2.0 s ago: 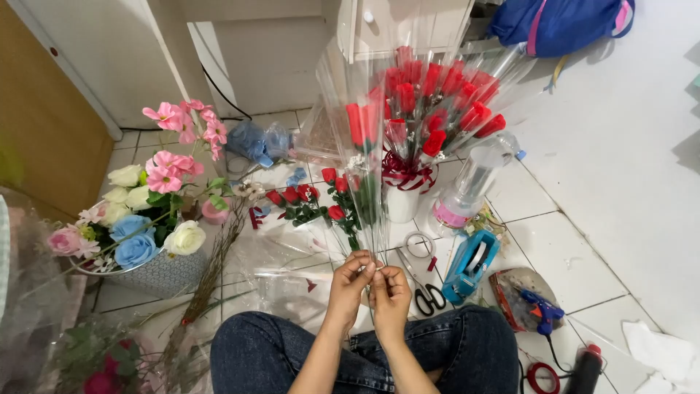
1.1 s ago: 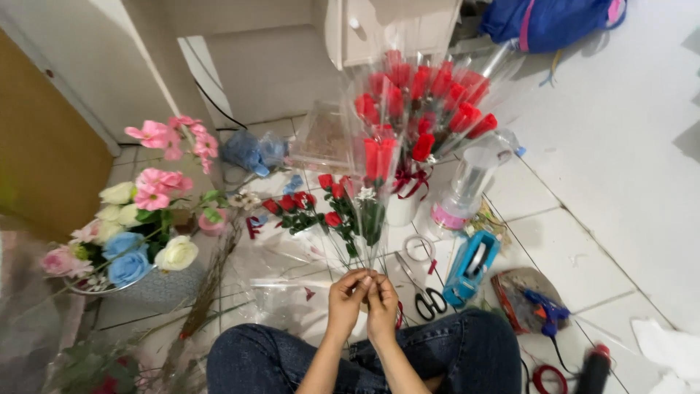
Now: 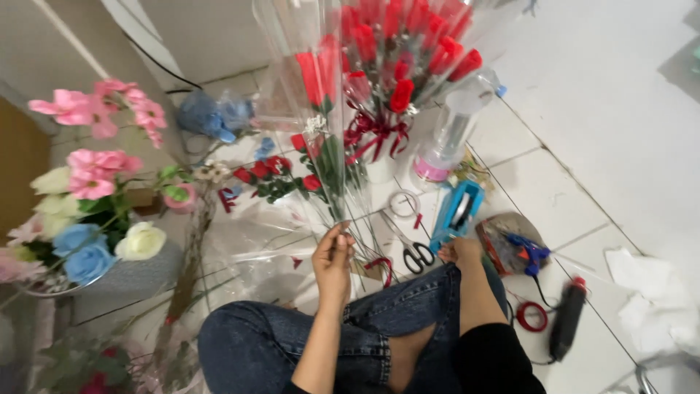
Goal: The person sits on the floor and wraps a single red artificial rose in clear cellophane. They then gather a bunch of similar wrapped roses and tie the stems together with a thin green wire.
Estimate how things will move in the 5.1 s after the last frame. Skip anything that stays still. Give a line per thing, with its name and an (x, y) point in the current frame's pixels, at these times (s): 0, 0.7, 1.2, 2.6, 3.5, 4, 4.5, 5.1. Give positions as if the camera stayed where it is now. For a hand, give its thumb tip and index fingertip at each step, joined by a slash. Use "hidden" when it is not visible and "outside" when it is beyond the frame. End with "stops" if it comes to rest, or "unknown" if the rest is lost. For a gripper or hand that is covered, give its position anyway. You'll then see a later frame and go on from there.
red rose wrapped in clear cellophane: (330, 164) (305, 150) (311, 162) (315, 157) (325, 155) (344, 158) (354, 160) (338, 159)
blue tape dispenser: (456, 216) (444, 229) stops
left hand: (340, 234)/(342, 221) (340, 241)/(338, 221) (351, 246)/(350, 227) (306, 252)/(319, 221) (357, 248)/(354, 250) (346, 248)/(351, 248) (349, 254)/(348, 256) (347, 252)/(348, 265)
right hand: (447, 244)/(448, 245) (419, 247)/(418, 244) (356, 248)/(360, 235) (356, 260)/(348, 264) (357, 262)/(352, 267) (355, 242)/(349, 227) (342, 235)/(352, 237) (338, 235)/(350, 243)

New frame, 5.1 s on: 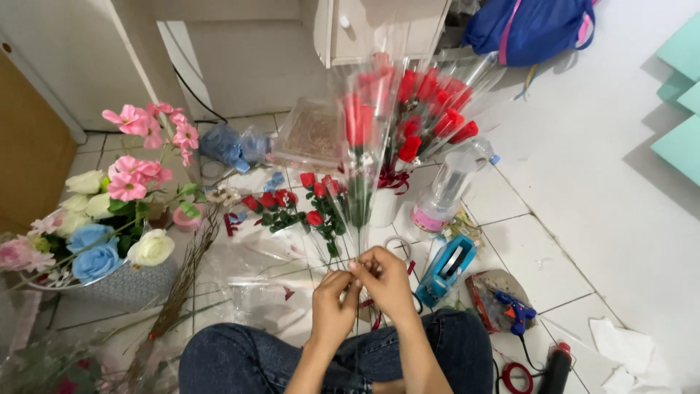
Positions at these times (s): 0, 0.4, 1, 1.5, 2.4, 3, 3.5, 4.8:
red rose wrapped in clear cellophane: (359, 195) (355, 206) (355, 206) (349, 206) (363, 208) (351, 203) (320, 196) (347, 197)
left hand: (357, 279)/(356, 292) (368, 296)/(370, 305) (350, 287)/(348, 297) (361, 292)/(363, 295) (362, 292)/(367, 290) (351, 283)/(355, 291) (356, 278)/(361, 270) (361, 275)/(367, 280)
right hand: (351, 262)/(361, 271) (360, 285)/(361, 285) (350, 271)/(360, 277) (352, 278)/(355, 277) (356, 282)/(358, 286) (352, 272)/(353, 277) (356, 287)/(349, 277) (357, 288)/(353, 279)

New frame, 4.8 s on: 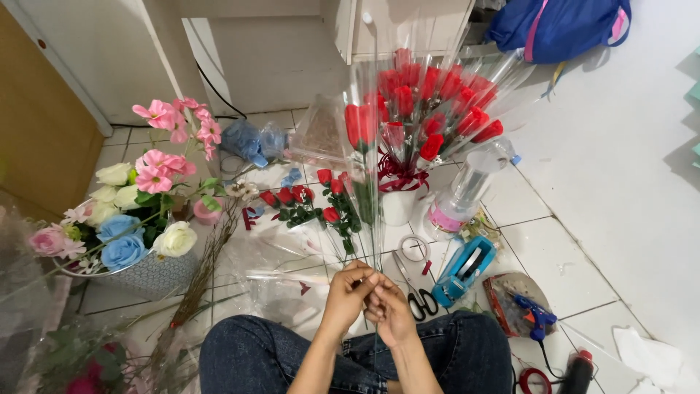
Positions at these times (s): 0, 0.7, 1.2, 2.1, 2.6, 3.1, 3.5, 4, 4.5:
red rose wrapped in clear cellophane: (366, 195) (369, 196) (382, 203) (371, 203) (354, 207) (349, 207) (339, 201) (344, 194) (352, 197)
left hand: (379, 274)/(385, 279) (377, 268)/(388, 270) (378, 265)/(391, 267) (379, 273)/(382, 267) (358, 273)/(362, 268) (354, 278)/(356, 273) (349, 275)/(351, 270) (359, 276)/(362, 265) (371, 284)/(372, 273)
right hand: (374, 287)/(370, 277) (377, 280)/(380, 287) (378, 270)/(381, 276) (379, 281)/(380, 286) (463, 276)/(465, 279) (463, 283)/(462, 288) (457, 290)/(451, 296) (410, 287)/(410, 281) (376, 280)/(385, 277)

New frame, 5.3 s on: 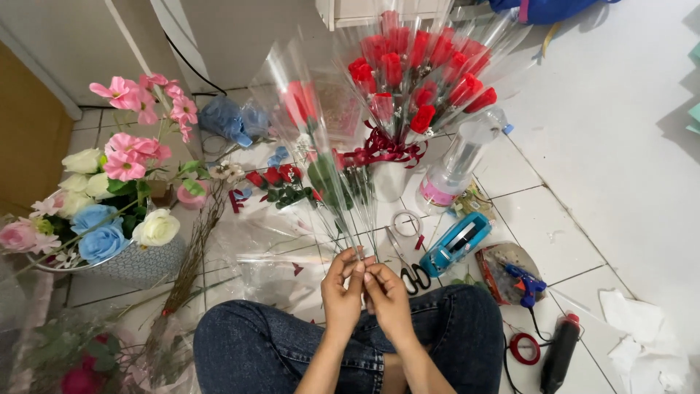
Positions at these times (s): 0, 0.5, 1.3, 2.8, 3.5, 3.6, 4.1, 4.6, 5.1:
red rose wrapped in clear cellophane: (326, 177) (328, 176) (342, 174) (337, 175) (336, 174) (339, 173) (338, 169) (327, 172) (332, 174)
left hand: (361, 266)/(358, 253) (359, 263)/(365, 265) (365, 261)/(365, 264) (368, 252)/(373, 258) (366, 261)/(362, 264) (367, 258)/(362, 260) (362, 257)/(369, 259) (366, 259)/(364, 262) (360, 256)/(366, 261)
right hand: (365, 272)/(360, 280) (365, 284)/(362, 287) (371, 277)/(366, 277) (372, 270)/(368, 276) (369, 269)/(371, 285) (367, 267)/(367, 287) (360, 270)/(354, 263) (367, 269)/(374, 284) (360, 268)/(360, 272)

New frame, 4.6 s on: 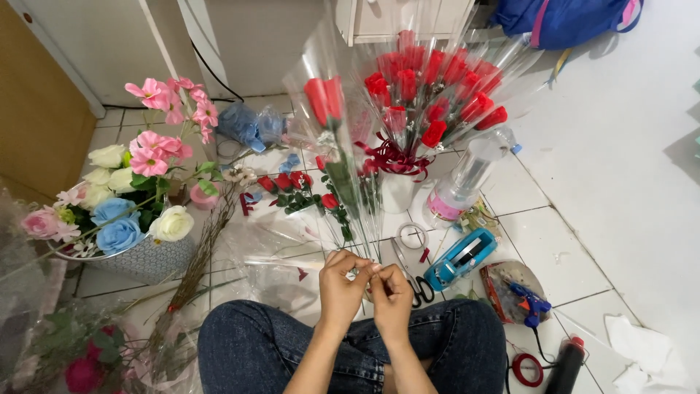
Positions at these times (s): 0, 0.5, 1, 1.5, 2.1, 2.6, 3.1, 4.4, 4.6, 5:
red rose wrapped in clear cellophane: (341, 177) (345, 180) (345, 185) (362, 197) (358, 201) (323, 214) (372, 200) (360, 200) stops
red artificial rose with leafy stem: (342, 222) (342, 222) (342, 222) (342, 222) (342, 222) (342, 222) (342, 222) (343, 206) (348, 199) (362, 196)
clear cellophane sheet: hidden hidden hidden hidden hidden (281, 243) (281, 243) (288, 240) (290, 229) (293, 225)
left hand: (376, 264)/(373, 267) (369, 261)/(375, 266) (371, 262)/(384, 263) (388, 225)/(376, 207) (374, 207)/(361, 199) (316, 208)/(328, 209) (312, 236)/(306, 228) (251, 249)/(245, 244) (245, 232)/(245, 229) (273, 216)/(279, 207)
right hand: (376, 275)/(382, 289) (369, 273)/(368, 277) (371, 274)/(367, 266) (375, 288)/(380, 293) (365, 288)/(365, 292) (340, 301)/(338, 302) (384, 250)/(380, 242) (361, 248)/(359, 250) (366, 240)/(362, 239) (374, 240)/(369, 236)

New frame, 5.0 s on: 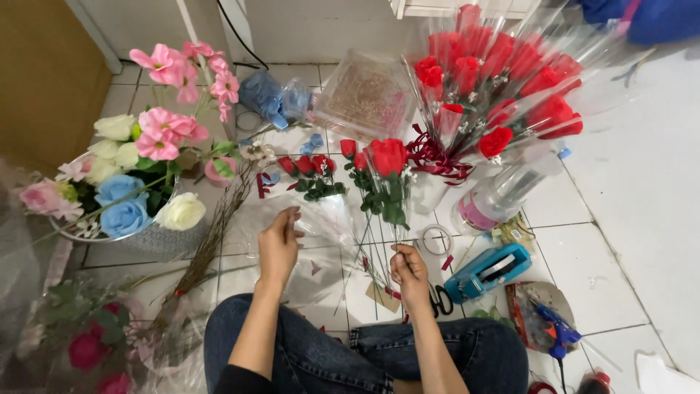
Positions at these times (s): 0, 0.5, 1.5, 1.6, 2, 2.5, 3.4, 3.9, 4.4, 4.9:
red artificial rose with leafy stem: (394, 208) (336, 277) (362, 249) (368, 245) (439, 236) (310, 314) (284, 353) (285, 353) (290, 352) (297, 347)
clear cellophane sheet: (312, 235) (279, 287) (278, 296) (284, 295) (307, 306) (277, 384) (267, 388) (271, 388) (273, 389) (280, 386)
left hand: (290, 220)/(298, 209) (259, 274)/(261, 248) (269, 360)/(285, 328) (289, 334)/(295, 324) (327, 290)/(338, 267) (230, 343)/(248, 306) (221, 349)/(222, 319) (250, 368)/(250, 334) (258, 365)/(258, 336) (263, 358)/(264, 341)
right hand: (399, 254)/(393, 248) (391, 283)/(383, 277) (401, 280)/(394, 273) (407, 279)/(400, 271) (448, 276)/(448, 267) (360, 313)/(354, 310) (349, 338)/(332, 336) (348, 342)/(332, 339) (351, 340)/(334, 337) (352, 338)/(337, 335)

